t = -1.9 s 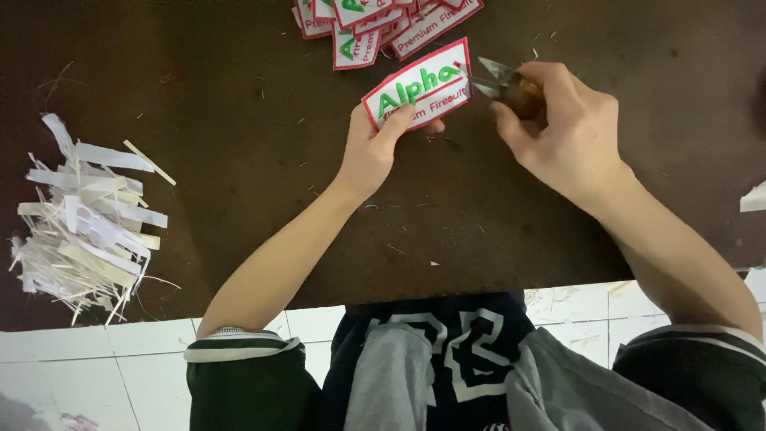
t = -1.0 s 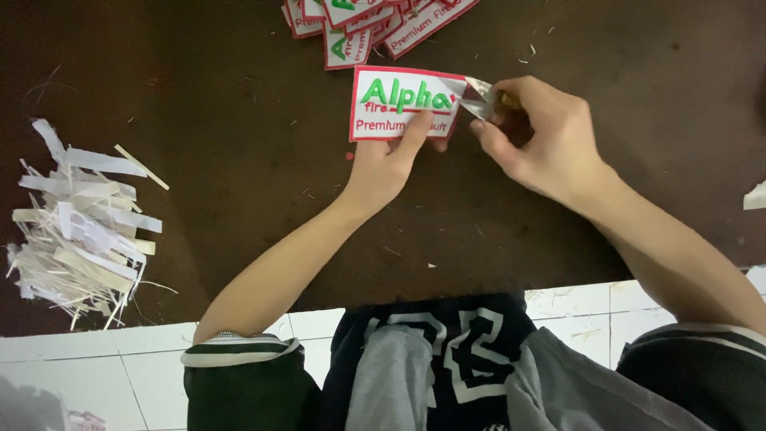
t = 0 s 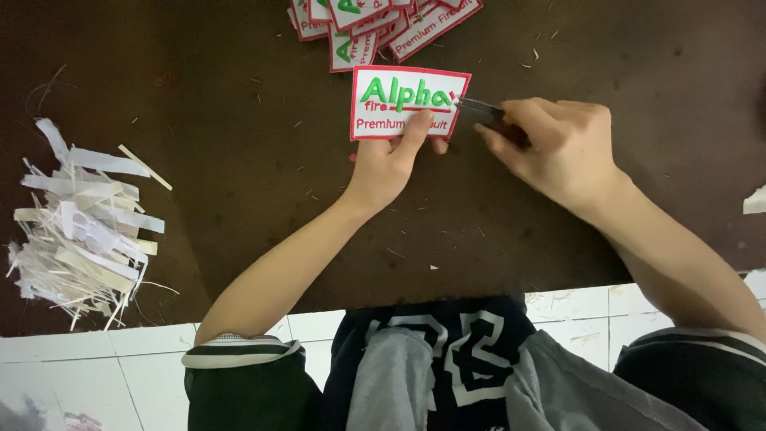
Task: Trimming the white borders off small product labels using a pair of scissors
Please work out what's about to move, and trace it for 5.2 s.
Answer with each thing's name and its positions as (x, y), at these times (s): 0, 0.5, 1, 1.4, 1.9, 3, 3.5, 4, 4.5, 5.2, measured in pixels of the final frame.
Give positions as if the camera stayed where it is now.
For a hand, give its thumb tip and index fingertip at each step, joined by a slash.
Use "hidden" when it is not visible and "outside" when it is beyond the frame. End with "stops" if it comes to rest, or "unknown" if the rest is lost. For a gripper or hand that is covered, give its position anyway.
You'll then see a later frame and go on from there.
small thread snips: (494, 117) (485, 119) (488, 119) (488, 115) (487, 118) (484, 125) (482, 121) (487, 121) (481, 125) (482, 128)
left hand: (431, 121)/(428, 107) (436, 131)/(430, 124) (436, 130)/(427, 123) (428, 120)/(424, 119) (438, 128)/(430, 132) (443, 133)/(433, 137) (443, 137)/(437, 123) (442, 141)/(435, 121) (438, 137)/(438, 122) (438, 128)/(429, 127)
right hand: (491, 132)/(505, 114) (487, 135)/(498, 121) (481, 133)/(498, 114) (478, 130)/(498, 115) (481, 132)/(499, 114) (478, 136)/(489, 127) (478, 137)/(491, 121) (488, 132)/(502, 120) (487, 136)/(498, 124) (480, 143)/(494, 126)

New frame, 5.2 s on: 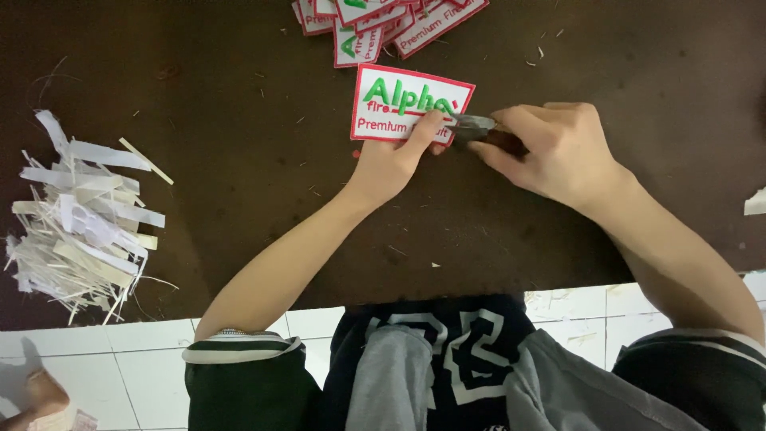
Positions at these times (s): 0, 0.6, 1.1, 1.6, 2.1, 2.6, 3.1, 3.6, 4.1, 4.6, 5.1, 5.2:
red-bordered Alpha label: (410, 105) (426, 103) (437, 94) (453, 96) (455, 74) (455, 92) (455, 93) (453, 99) (445, 103) stops
small thread snips: (486, 127) (496, 130) (553, 102) (531, 93) (550, 97) (494, 115) (491, 113) (487, 122) (478, 121) stops
left hand: (443, 126)/(434, 125) (439, 123)/(440, 126) (443, 120)/(451, 113) (439, 112)/(458, 102) (441, 112)/(469, 92) (435, 113)/(446, 89) (442, 115)/(450, 102) (439, 120)/(445, 109) (439, 116)/(444, 104) (434, 114)/(438, 109) (439, 116)/(443, 106) (440, 116)/(443, 102)
right hand: (484, 142)/(498, 125) (491, 141)/(499, 136) (524, 100)/(537, 92) (487, 117)/(516, 70) (521, 103)/(541, 85) (479, 134)/(502, 108) (485, 129)/(504, 108) (472, 139)/(496, 115) (474, 138)/(487, 120) stops

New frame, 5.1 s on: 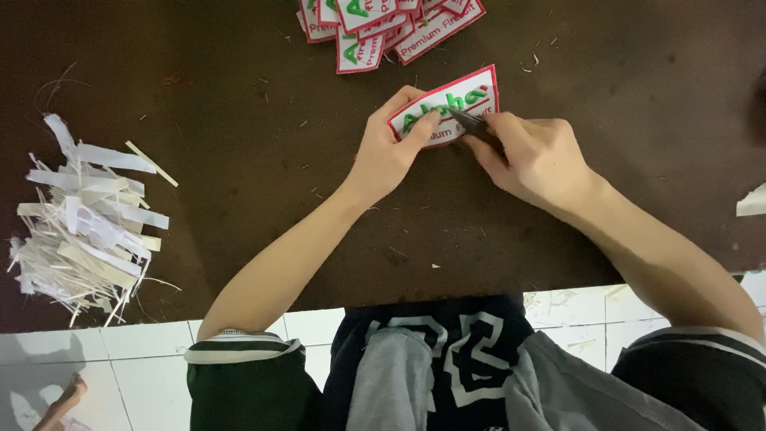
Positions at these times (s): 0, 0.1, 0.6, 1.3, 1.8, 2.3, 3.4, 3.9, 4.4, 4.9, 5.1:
red-bordered Alpha label: (445, 108) (445, 108) (438, 104) (431, 107) (431, 106) (433, 108) (432, 114) (435, 116) (462, 114) (463, 109) (458, 95)
small thread snips: (479, 127) (478, 127) (488, 115) (478, 122) (484, 122) (481, 121) (482, 130) (484, 122) (536, 102) (525, 95) (520, 92)
left hand: (438, 119)/(442, 110) (438, 120)/(441, 106) (435, 113)/(446, 95) (437, 118)/(434, 103) (437, 112)/(438, 99) (435, 115)/(436, 104) (437, 121)/(439, 111) (435, 125)/(436, 117) (402, 103)/(417, 132) (427, 108)/(438, 104) (420, 103)/(429, 98)
right hand: (477, 138)/(488, 125) (476, 138)/(490, 123) (483, 130)/(500, 115) (468, 134)/(486, 121) (473, 136)/(497, 117) (475, 133)/(491, 118) (474, 143)/(488, 128) (479, 134)/(488, 127) (504, 106)/(548, 129) (475, 137)/(462, 117) (483, 114)/(507, 140)

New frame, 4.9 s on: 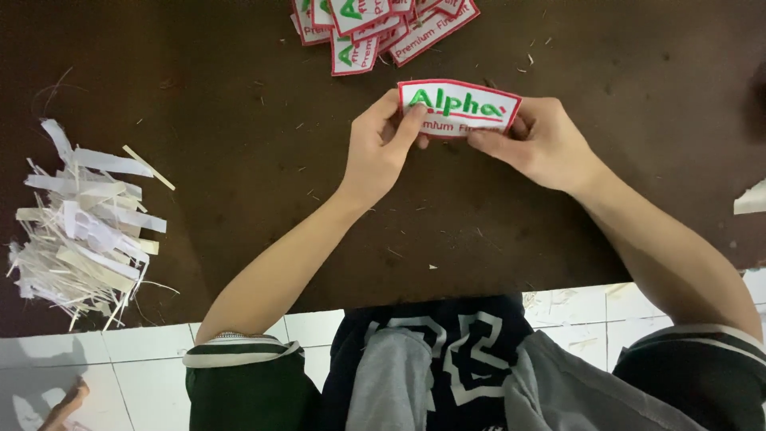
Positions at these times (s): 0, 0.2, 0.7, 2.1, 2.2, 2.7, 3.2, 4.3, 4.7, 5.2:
red-bordered Alpha label: (458, 109) (452, 95) (448, 75) (451, 81) (451, 80) (458, 83) (458, 83) (451, 94) stops
small thread snips: (519, 94) (515, 91) (475, 117) (471, 120) (471, 122) (476, 124) (483, 112) (471, 126) stops
right hand: (470, 136)/(457, 117) (478, 114)/(502, 140) (461, 136)/(490, 120) (465, 137)/(480, 119) (465, 142)/(478, 122) (468, 133)/(480, 120) (476, 127)/(497, 115) (460, 139)/(478, 123) (462, 141)/(487, 123) (462, 131)/(481, 126)

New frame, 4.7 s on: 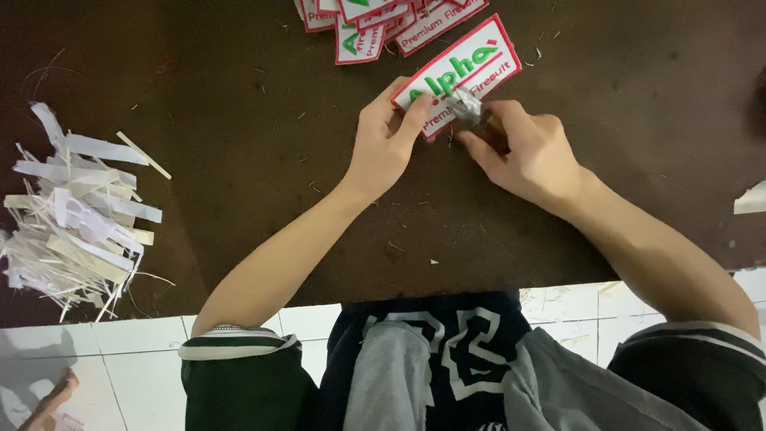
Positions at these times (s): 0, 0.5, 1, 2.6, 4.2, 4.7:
small thread snips: (478, 115) (479, 118) (566, 69) (546, 77) hidden (504, 87)
left hand: (429, 99)/(440, 101) (433, 105)/(443, 108) (426, 99)/(435, 100) (433, 104)/(443, 110) (457, 108)/(453, 70) (425, 106)/(438, 118)
right hand: (467, 136)/(493, 118) (467, 125)/(487, 121) (537, 73)/(539, 69) (520, 74)/(525, 86) unknown

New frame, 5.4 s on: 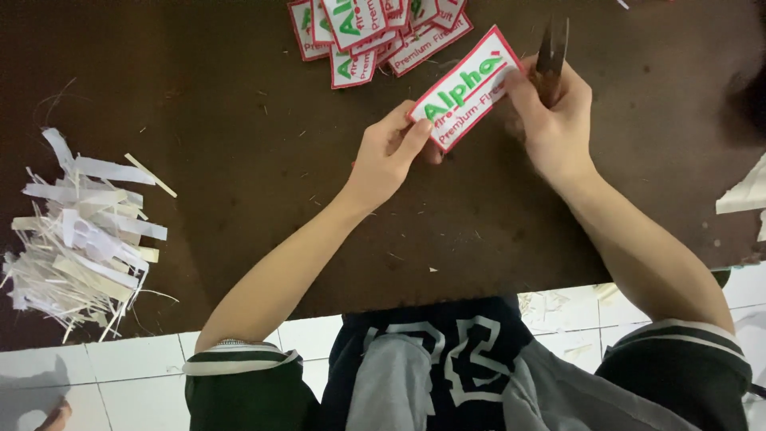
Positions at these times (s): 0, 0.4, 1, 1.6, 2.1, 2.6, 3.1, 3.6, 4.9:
small thread snips: (548, 67) (545, 94) (464, 132) (469, 131) (469, 128) (469, 128) (464, 132) (466, 133) (497, 124)
red-bordered Alpha label: (467, 89) (464, 100) (472, 111) (475, 112) (477, 112) (480, 113) (474, 106) (478, 111) (453, 139)
left hand: (429, 123)/(440, 130) (416, 109)/(412, 136) (418, 115)/(437, 128) (424, 125)/(447, 124) (427, 125)/(447, 123) (427, 125)/(447, 123) (425, 121)/(443, 116) (439, 138)/(451, 113) (419, 119)/(431, 140)
right hand: (508, 74)/(516, 93) (518, 109)/(543, 81) (465, 144)/(480, 133) (470, 142)/(484, 132) (472, 139)/(483, 131) (469, 138)/(484, 129) (467, 148)/(478, 133) (468, 147)/(480, 133) (489, 139)/(498, 118)

